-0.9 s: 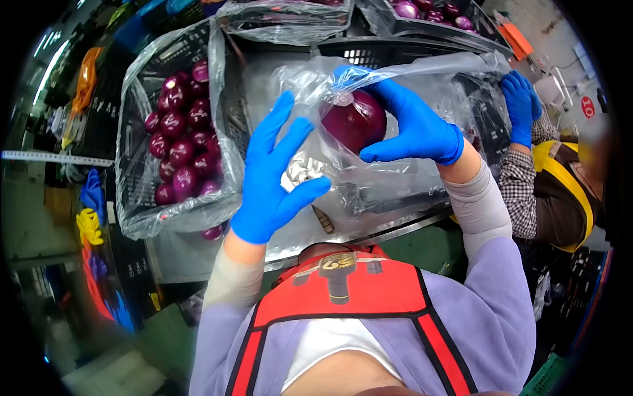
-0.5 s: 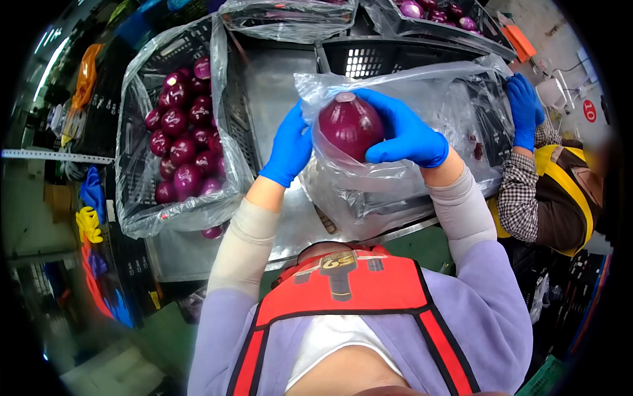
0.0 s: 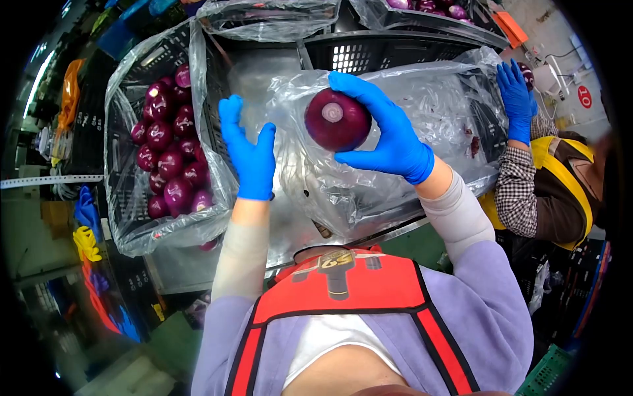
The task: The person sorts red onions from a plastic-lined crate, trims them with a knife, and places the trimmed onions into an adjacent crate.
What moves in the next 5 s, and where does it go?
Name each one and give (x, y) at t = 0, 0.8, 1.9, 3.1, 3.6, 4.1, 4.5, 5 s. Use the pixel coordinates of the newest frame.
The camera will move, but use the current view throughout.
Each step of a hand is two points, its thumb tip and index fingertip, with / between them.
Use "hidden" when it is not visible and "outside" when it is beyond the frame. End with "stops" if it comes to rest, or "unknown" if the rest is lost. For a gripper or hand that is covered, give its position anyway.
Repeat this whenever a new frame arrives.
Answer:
large peeled red onion: (337, 120) (257, 125) (266, 124) (252, 128) (265, 131) (277, 141) (272, 144) (169, 152)
left hand: (271, 126)/(240, 101) (211, 130)/(264, 101) (228, 129)/(276, 107) (217, 128)/(279, 106) (266, 136)/(247, 105) (311, 164)/(246, 106) (303, 174)/(248, 110) (177, 144)/(163, 134)
right hand: (340, 154)/(338, 83) (334, 138)/(335, 83) (286, 143)/(279, 117) (300, 204)/(281, 198) (290, 165)/(287, 89) (293, 177)/(277, 96) (290, 177)/(277, 105) (292, 152)/(288, 89)

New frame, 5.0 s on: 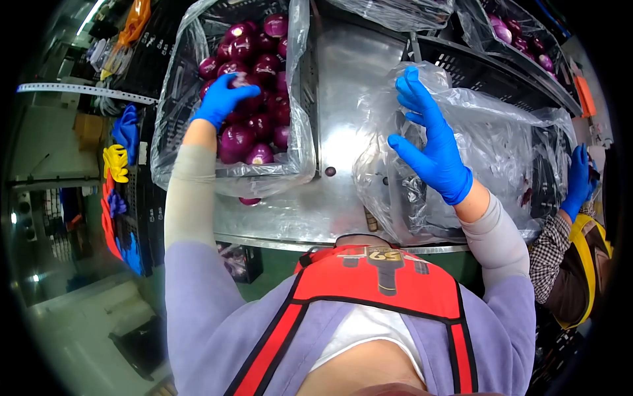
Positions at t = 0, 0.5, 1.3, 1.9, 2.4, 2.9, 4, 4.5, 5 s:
wooden-handled knife: (369, 215) (369, 215) (369, 215) (369, 215) (369, 215) (365, 193) (288, 212) stops
small red onion: (249, 200) (249, 200) (249, 200) (249, 200) (249, 200) (249, 200) (186, 216) (178, 203) (174, 199)
large dark red onion: hidden hidden (581, 157) (581, 157) (581, 157) (581, 157) (581, 157) (475, 126) (400, 96)
left hand: (256, 89)/(240, 74) (267, 103)/(250, 76) (433, 92)/(423, 55) (401, 27)/(406, 44) (353, 142)/(351, 130) (296, 216)/(290, 203) (197, 219)/(174, 209) (187, 201)/(164, 192) (186, 201)/(163, 188)
right hand: (394, 141)/(411, 78) (386, 161)/(379, 114) (421, 245)/(435, 209) (436, 238)/(446, 212) (453, 235)/(457, 225) (359, 222)/(378, 194) (324, 190)/(320, 184) (422, 176)/(476, 144) (252, 177)/(288, 110)

